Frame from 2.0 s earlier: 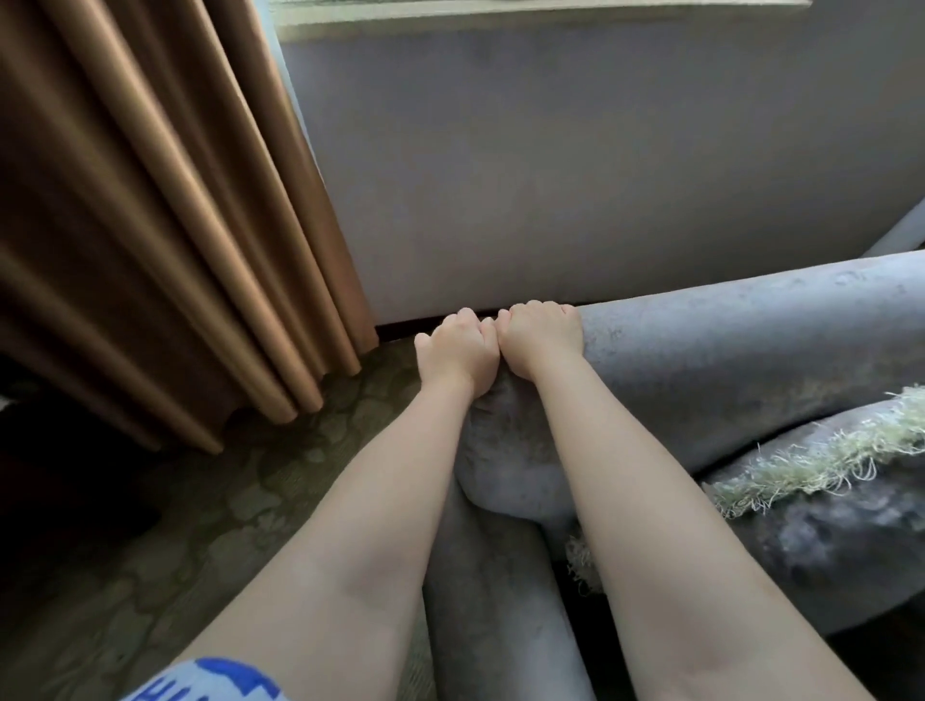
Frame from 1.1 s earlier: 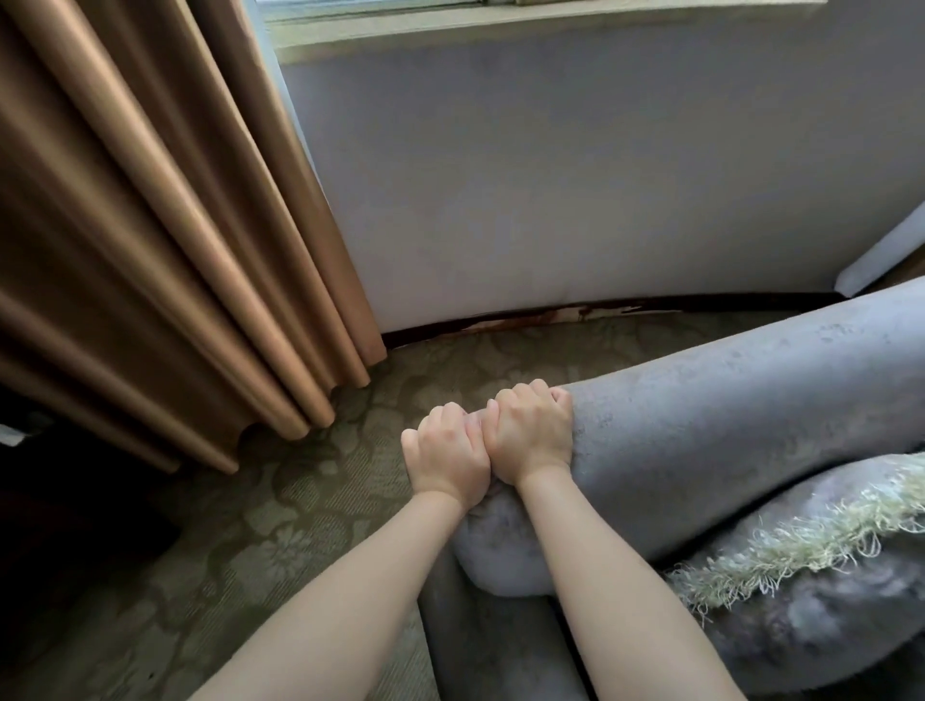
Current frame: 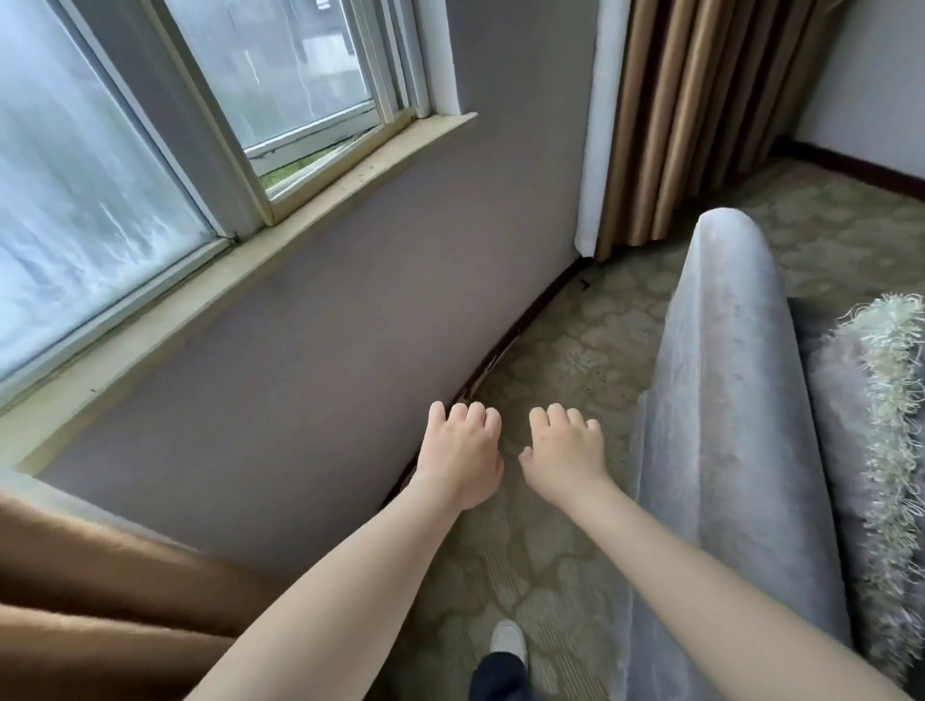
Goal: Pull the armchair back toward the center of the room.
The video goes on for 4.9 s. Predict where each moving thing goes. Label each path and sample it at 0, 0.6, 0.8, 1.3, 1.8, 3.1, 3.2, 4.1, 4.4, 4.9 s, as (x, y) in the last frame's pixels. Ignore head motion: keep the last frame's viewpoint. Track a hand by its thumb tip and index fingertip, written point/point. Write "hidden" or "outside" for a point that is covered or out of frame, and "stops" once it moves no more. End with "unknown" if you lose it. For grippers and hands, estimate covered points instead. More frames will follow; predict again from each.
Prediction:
grey velvet armchair: (781, 477) (781, 477) (781, 477) (781, 477) (781, 477) (781, 477) (781, 477) (705, 469) (705, 441) (730, 430)
left hand: (492, 444)/(479, 436) (553, 303)/(553, 297) (578, 253)/(580, 247) (671, 203)/(683, 196) (765, 175)/(779, 174) (816, 242)/(812, 254) (780, 233)/(772, 245) (692, 235)/(681, 257) (720, 224)/(707, 247) (740, 212)/(738, 234)
right hand: (527, 445)/(538, 427) (577, 307)/(592, 299) (605, 258)/(622, 254) (707, 201)/(730, 202) (796, 181)/(817, 189) (794, 248)/(782, 253) (761, 239)/(738, 241) (692, 225)/(686, 245) (717, 213)/(705, 233) (736, 206)/(727, 223)

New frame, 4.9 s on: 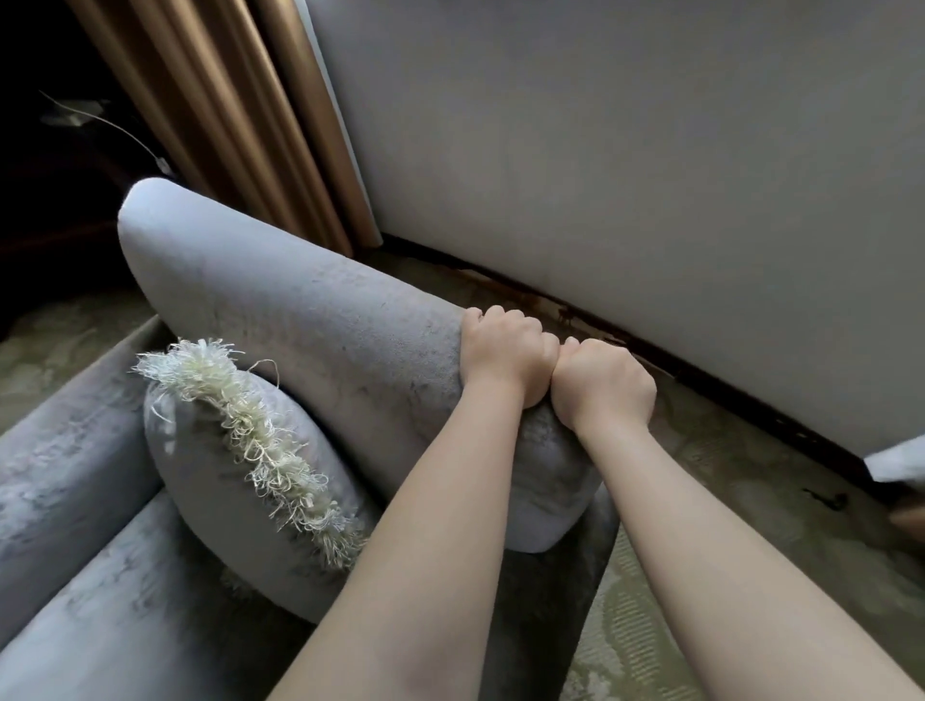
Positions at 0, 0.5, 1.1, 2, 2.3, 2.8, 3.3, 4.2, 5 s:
grey velvet armchair: (361, 419) (382, 419) (370, 473) (372, 473) (369, 515) (382, 542) (397, 538) (400, 658) (413, 698)
left hand: (548, 330)/(523, 348) (551, 326)/(528, 348) (566, 378)/(544, 380) (586, 389)/(566, 406) (597, 431)/(574, 422) (630, 480)/(612, 503) (645, 460)/(614, 479) (723, 626)/(664, 626) (730, 657)/(666, 621)
right hand: (577, 337)/(580, 363) (575, 333)/(576, 358) (606, 385)/(603, 400) (623, 400)/(623, 419) (638, 443)/(634, 450) (677, 504)/(674, 520) (678, 485)/(675, 502) (759, 659)/(745, 659) (763, 679)/(742, 664)

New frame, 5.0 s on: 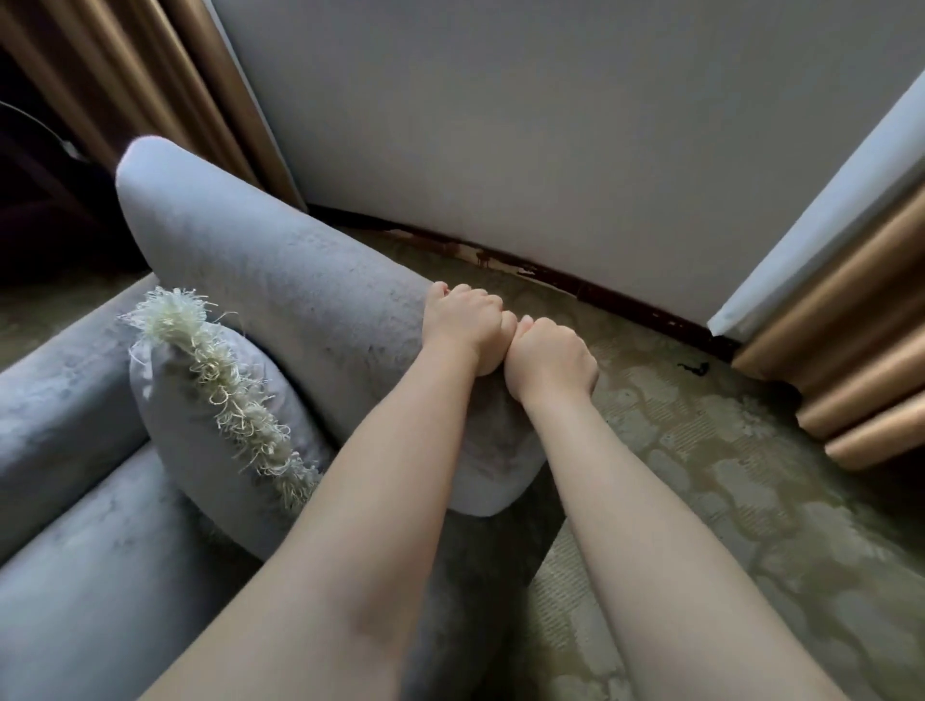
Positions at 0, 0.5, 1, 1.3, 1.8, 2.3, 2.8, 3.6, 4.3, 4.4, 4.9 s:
grey velvet armchair: (332, 376) (348, 436) (361, 427) (354, 438) (343, 510) (359, 471) (339, 537) (365, 564) (333, 671) (331, 684) (362, 644)
left hand: (513, 307)/(491, 321) (551, 369)/(520, 385) (556, 351)/(531, 370) (557, 359)/(527, 363) (577, 453)/(546, 451) (587, 421)/(565, 444) (590, 487)/(551, 479) (620, 521)/(589, 520) (648, 668)/(587, 607) (653, 689)/(591, 631) (687, 685)/(632, 630)
right hand: (532, 315)/(537, 336) (571, 379)/(577, 398) (582, 365)/(584, 389) (579, 369)/(582, 388) (610, 469)/(611, 484) (626, 444)/(622, 465) (617, 506)/(616, 513) (663, 541)/(648, 555) outside/(671, 682) outside (719, 657)/(699, 661)

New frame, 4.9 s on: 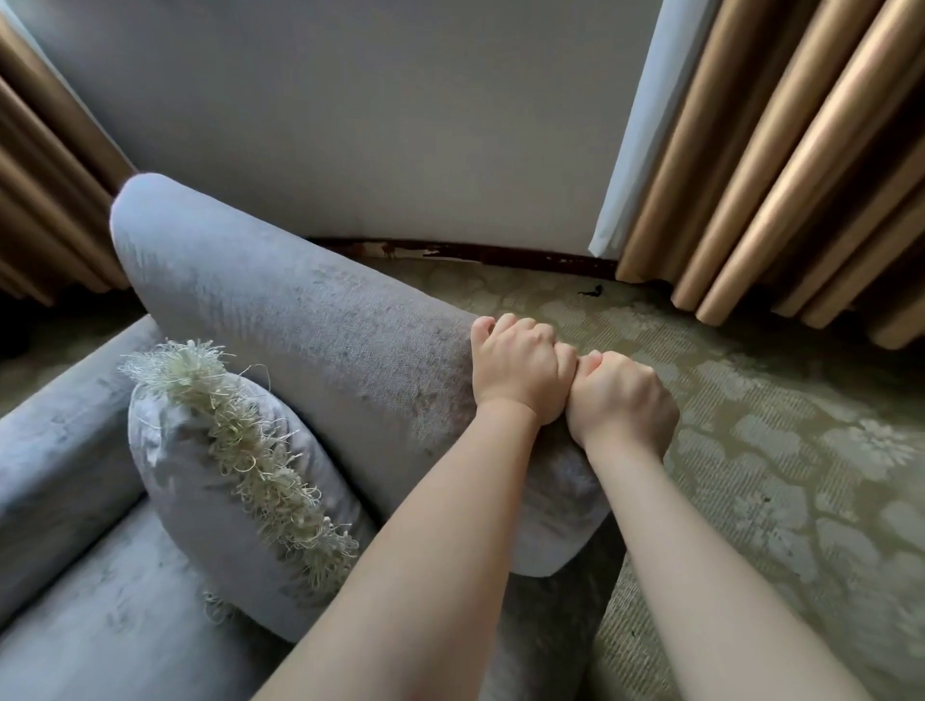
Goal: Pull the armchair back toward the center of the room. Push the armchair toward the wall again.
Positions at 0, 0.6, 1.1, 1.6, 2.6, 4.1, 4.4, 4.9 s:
grey velvet armchair: (369, 455) (359, 494) (370, 543) (366, 526) outside (385, 547) (363, 608) (367, 609)
left hand: (576, 340)/(551, 361) (571, 362)/(537, 380) (617, 423)/(567, 433) (601, 405)/(573, 413) outside (633, 427)/(592, 432) (678, 539)/(629, 528) (683, 525)/(637, 532)
right hand: (602, 347)/(601, 374) (595, 364)/(594, 383) (649, 434)/(643, 452) (631, 416)/(637, 424) outside (661, 434)/(646, 455) (710, 546)/(689, 563) (717, 571)/(695, 572)

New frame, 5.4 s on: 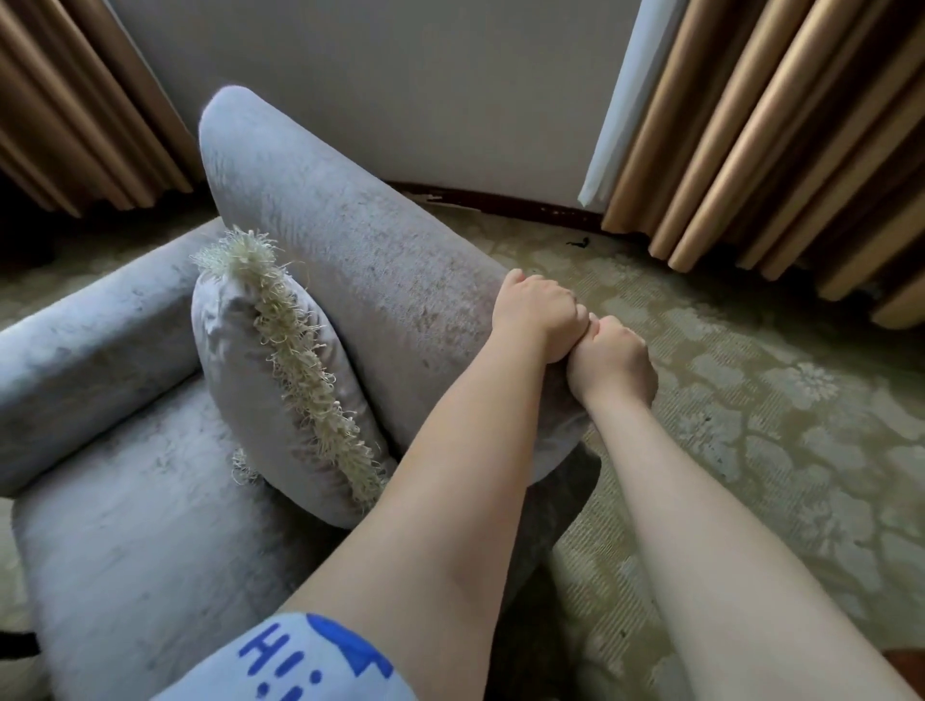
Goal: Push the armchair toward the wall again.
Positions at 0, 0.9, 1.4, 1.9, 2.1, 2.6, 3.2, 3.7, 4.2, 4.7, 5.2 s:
grey velvet armchair: (383, 390) (259, 535) (225, 561) (198, 588) (207, 589) (222, 607) (228, 612) (223, 626) (191, 653) (184, 690) (246, 614)
left hand: (584, 301)/(559, 310) (558, 345)/(537, 299) outside (227, 688)/outside (234, 672)/(232, 693) (245, 697)/outside (244, 689)/outside outside outside outside (333, 647)/(333, 654)
right hand: (602, 311)/(595, 334) (578, 344)/(585, 316) outside/(302, 654) (247, 676)/(290, 653) (247, 661)/(290, 648) (265, 680)/(305, 661) (261, 671)/(294, 649) (274, 681)/(306, 675) outside outside (372, 596)/(389, 594)

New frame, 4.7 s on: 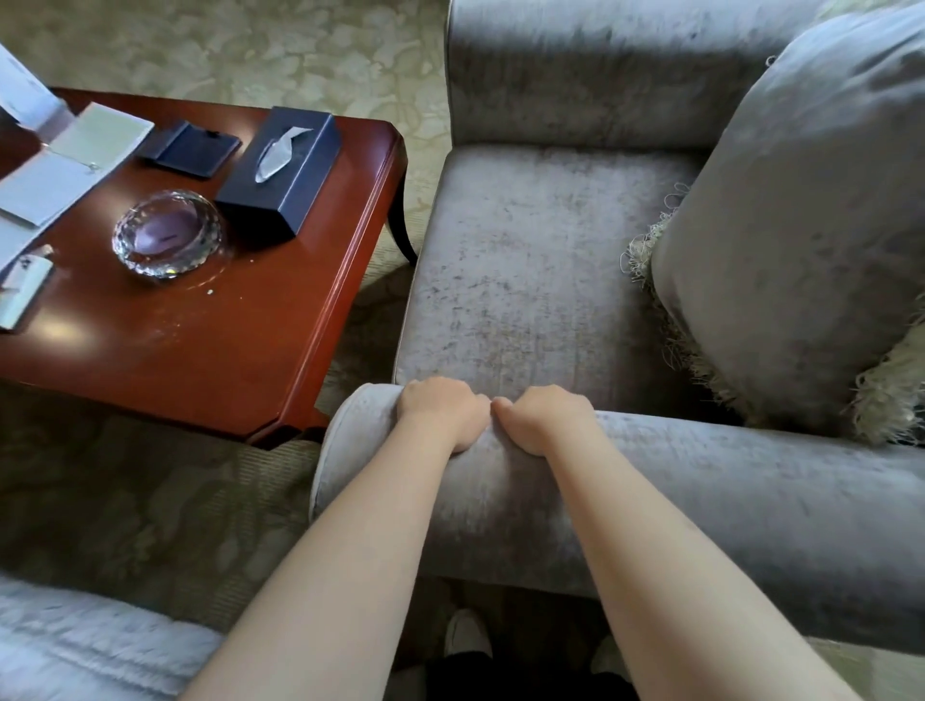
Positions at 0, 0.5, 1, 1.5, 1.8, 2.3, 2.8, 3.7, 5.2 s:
grey velvet armchair: (600, 318) (657, 319) (677, 340) (676, 353) (681, 343) (680, 367) (646, 326) (605, 338) (653, 359)
left hand: (478, 389)/(456, 397) (715, 416)/(677, 422) (796, 417)/(766, 433) (788, 447)/(762, 454) (788, 432)/(763, 449) (788, 464)/(754, 465) (624, 419)/(586, 415) (446, 414)/(434, 427) (712, 475)/(673, 470)
right hand: (500, 393)/(525, 407) (790, 419)/(780, 435) (815, 414)/(817, 425) (807, 438)/(806, 435) (814, 428)/(820, 447) (817, 458)/(818, 467) (723, 442)/(732, 431) (472, 418)/(484, 437) (830, 485)/(825, 502)

